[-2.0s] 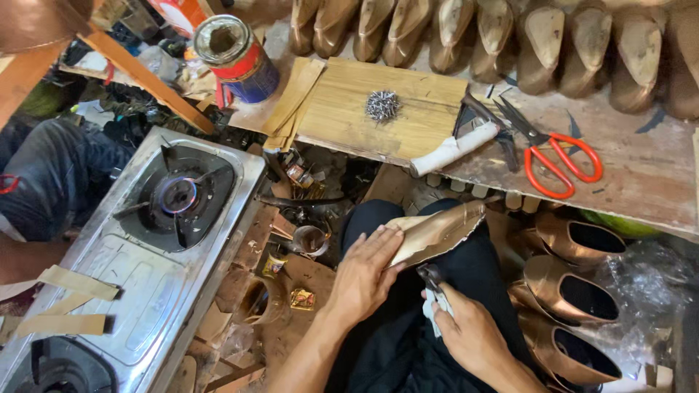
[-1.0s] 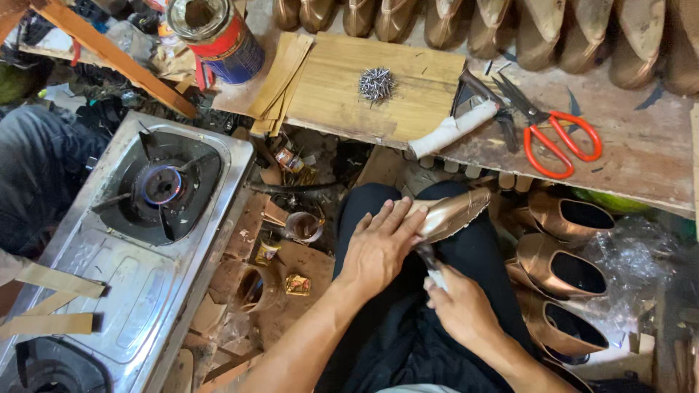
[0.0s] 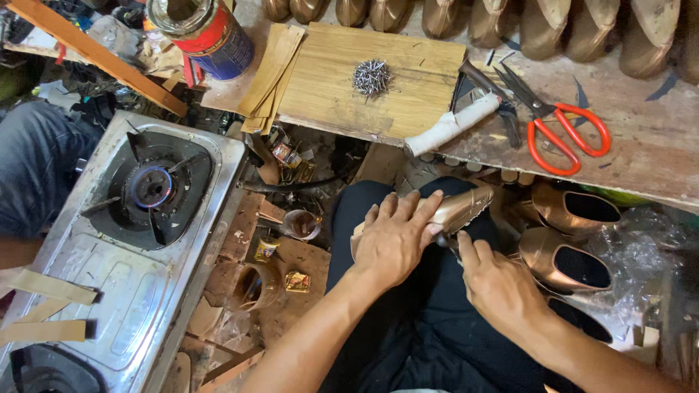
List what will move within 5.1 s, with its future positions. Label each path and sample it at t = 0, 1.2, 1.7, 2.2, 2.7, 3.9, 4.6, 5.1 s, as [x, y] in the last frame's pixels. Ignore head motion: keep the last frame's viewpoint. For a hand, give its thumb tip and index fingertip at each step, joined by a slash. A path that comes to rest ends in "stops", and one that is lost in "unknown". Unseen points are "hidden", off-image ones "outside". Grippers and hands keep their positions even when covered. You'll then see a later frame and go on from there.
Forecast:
bronze shoe on a wooden last: [431, 218] [444, 210] [431, 209] [426, 207] [426, 204] [435, 208] [442, 299] [451, 301]
metal lasting pliers with white-wrapped grip: [457, 249] [471, 232] [469, 223] [439, 254] [454, 236] [495, 220] [505, 287] [497, 272]
left hand: [433, 231]/[435, 193] [429, 224]/[434, 176] [377, 238]/[376, 209] [367, 234]/[375, 209] [365, 230]/[375, 205] [390, 245]/[379, 196] [403, 278]/[411, 221] [464, 278]/[445, 205]
right hand: [472, 272]/[463, 233] [470, 242]/[480, 246] [465, 234]/[475, 241] [429, 258]/[432, 252] [434, 240]/[443, 237] [487, 231]/[483, 239] [501, 295]/[495, 287] [510, 294]/[483, 244]

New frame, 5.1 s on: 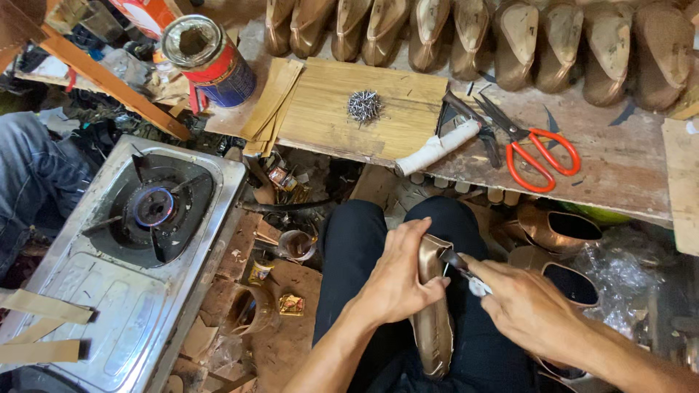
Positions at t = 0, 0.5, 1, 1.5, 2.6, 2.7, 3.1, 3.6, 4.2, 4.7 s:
bronze shoe on a wooden last: [431, 306] [431, 317] [443, 318] [436, 318] [449, 333] [450, 332] [441, 334] [434, 330] [431, 311] [426, 319]
metal lasting pliers with white-wrapped grip: [472, 278] [468, 291] [484, 287] [473, 291] [479, 312] [480, 312] [465, 319] [448, 300] [524, 345] [441, 292]
left hand: [443, 285]/[424, 218] [441, 283]/[446, 235] [458, 280]/[456, 241] [444, 269]/[446, 245] [456, 278]/[456, 261] [457, 279]/[456, 261] [443, 277]/[447, 267] [428, 267]/[439, 259] [406, 238]/[426, 246] [395, 242]/[416, 246]
right hand: [485, 299]/[459, 254] [484, 309]/[466, 259] [499, 315]/[484, 266] [478, 315]/[469, 266] [476, 327]/[473, 294] [478, 329]/[472, 301] [464, 336]/[459, 302] [449, 314]/[459, 307] [471, 311]/[478, 304] [442, 306]/[444, 303]

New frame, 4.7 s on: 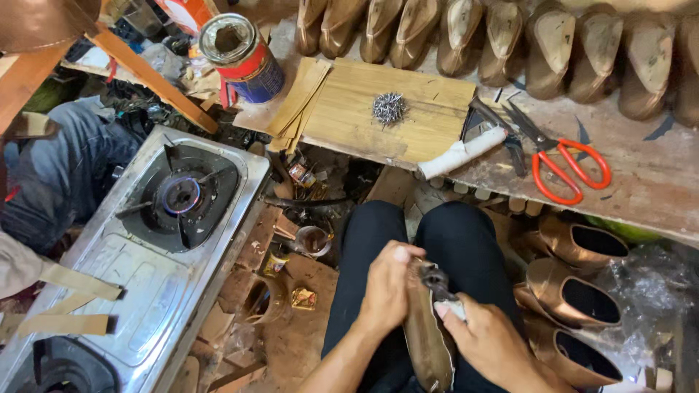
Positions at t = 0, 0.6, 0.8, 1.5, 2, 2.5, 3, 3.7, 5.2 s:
bronze shoe on a wooden last: [427, 325] [412, 286] [415, 286] [409, 289] [400, 291] [413, 298] [414, 302] [432, 255] [425, 240]
metal lasting pliers with white-wrapped grip: [446, 300] [437, 310] [424, 305] [409, 321] [406, 339] [410, 349] [407, 349] [457, 377] [440, 355]
hammer with white-wrapped handle: [470, 150] [470, 150] [470, 150] [470, 150] [470, 150] [470, 150] [470, 150] [470, 150] [548, 326]
left hand: [401, 248]/[423, 253] [403, 303]/[401, 274] [404, 299]/[397, 266] [387, 298]/[390, 277] [385, 314]/[390, 288] [396, 323]/[403, 296] [384, 332]/[398, 306] [391, 291]/[384, 240] [392, 276]/[374, 230]
right hand: [445, 313]/[447, 311] [450, 339]/[433, 291] [436, 330]/[426, 276] [411, 339]/[410, 286] [408, 349]/[408, 304] [414, 365]/[415, 317] [415, 371]/[413, 327] [473, 375]/[455, 337] [478, 313]/[485, 282]

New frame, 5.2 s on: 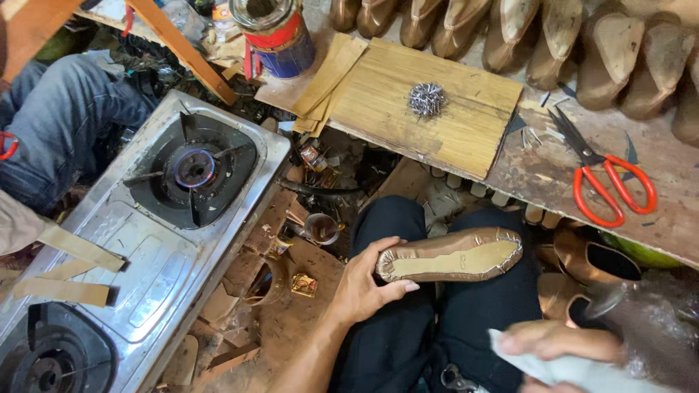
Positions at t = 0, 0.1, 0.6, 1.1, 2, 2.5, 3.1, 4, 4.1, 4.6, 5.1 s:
bronze shoe on a wooden last: [450, 257] [450, 255] [455, 259] [454, 257] [460, 253] [467, 252] [465, 255] [472, 265] [476, 267] [478, 266] [494, 267]
hammer with white-wrapped handle: [579, 369] [493, 316] [450, 294] [516, 363] [447, 295] [480, 290] [473, 303] [571, 313] [678, 364] outside [674, 342]
left hand: [411, 290]/[396, 239] [411, 288]/[397, 239] [412, 290]/[396, 240] [416, 292]/[396, 239] [420, 282]/[403, 235] [425, 278]/[408, 233] [430, 287]/[409, 235] [452, 292]/[454, 233] [472, 274]/[484, 226] [480, 269]/[490, 228] [495, 270]/[511, 226]
right hand: [503, 344]/[515, 312] [471, 334]/[480, 307] [436, 314]/[435, 280] [463, 337]/[463, 307] [446, 324]/[447, 293] [454, 324]/[460, 291] [466, 330]/[474, 300] [569, 331]/[581, 294] [613, 357]/[630, 314] [674, 350]/[694, 308] [685, 328]/outside

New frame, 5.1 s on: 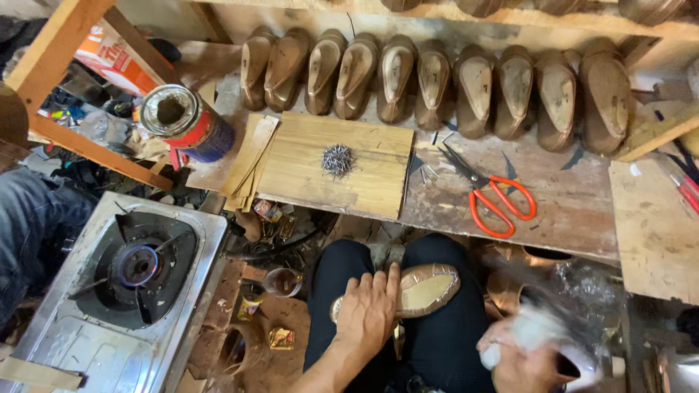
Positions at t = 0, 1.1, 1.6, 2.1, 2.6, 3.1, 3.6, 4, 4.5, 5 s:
bronze shoe on a wooden last: [402, 293] [336, 248] [325, 285] [383, 262] [400, 292] [379, 279] stops
hammer with white-wrapped handle: [535, 325] hidden [424, 199] [437, 208] stops
tan cardboard strip: [250, 155] [250, 155] [250, 155] [250, 155] [250, 155] [250, 155] [259, 138] [262, 139] [237, 129] [109, 251]
left hand: [388, 302]/[393, 261] [310, 240]/[355, 233] [283, 274]/[334, 258] [378, 317]/[358, 250] [383, 314]/[379, 276] [276, 204]/[271, 191] [231, 163]/[225, 163] [229, 167]/[227, 163] [206, 170]/[210, 169] [100, 282]/[82, 282]
right hand: [507, 325]/[520, 297] [427, 333]/[430, 293] [428, 238]/[429, 202] [412, 332]/[408, 315] [418, 329]/[416, 317] [407, 318]/[401, 303] [405, 311]/[398, 296] [404, 309]/[400, 296] [405, 306]/[399, 292] [387, 289]/[388, 283]

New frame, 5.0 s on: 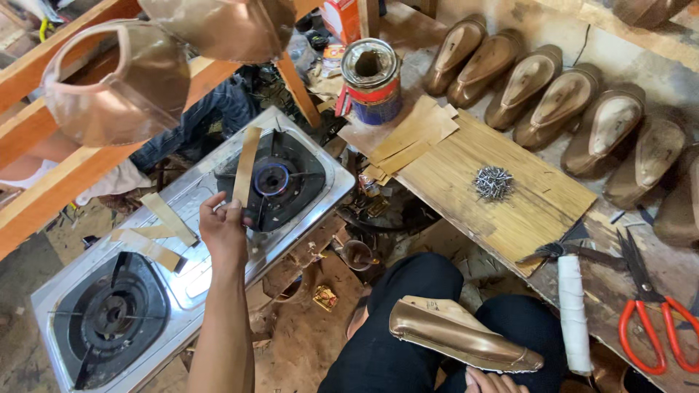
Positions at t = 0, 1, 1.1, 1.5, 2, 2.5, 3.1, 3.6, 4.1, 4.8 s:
bronze shoe on a wooden last: [462, 336] [482, 354] [480, 347] [474, 341] [472, 338] [478, 335] [481, 338] [485, 343] [490, 347] [475, 349]
hammer with white-wrapped handle: [572, 300] [572, 300] [572, 300] [572, 300] [572, 300] [573, 317] outside outside outside [557, 376]
tan cardboard strip: [246, 169] [486, 362] [476, 353] [464, 342] [472, 340] [476, 335] [480, 337] [478, 339] [481, 344] hidden
left hand: [237, 198]/[225, 190] [429, 309]/[438, 303] [432, 302]/[442, 299] [433, 299]/[441, 296] [444, 318]/[441, 296] [445, 311]/[441, 295] [447, 313]/[442, 296] [448, 318]/[445, 300] [451, 321]/[447, 303] [432, 315]/[440, 314]
right hand: [463, 356]/[468, 351] [545, 392]/[544, 376] [530, 379]/[529, 364] [510, 360]/[511, 348] [515, 352]/[520, 341] [552, 362]/[570, 349] outside outside outside [545, 387]/[570, 363]

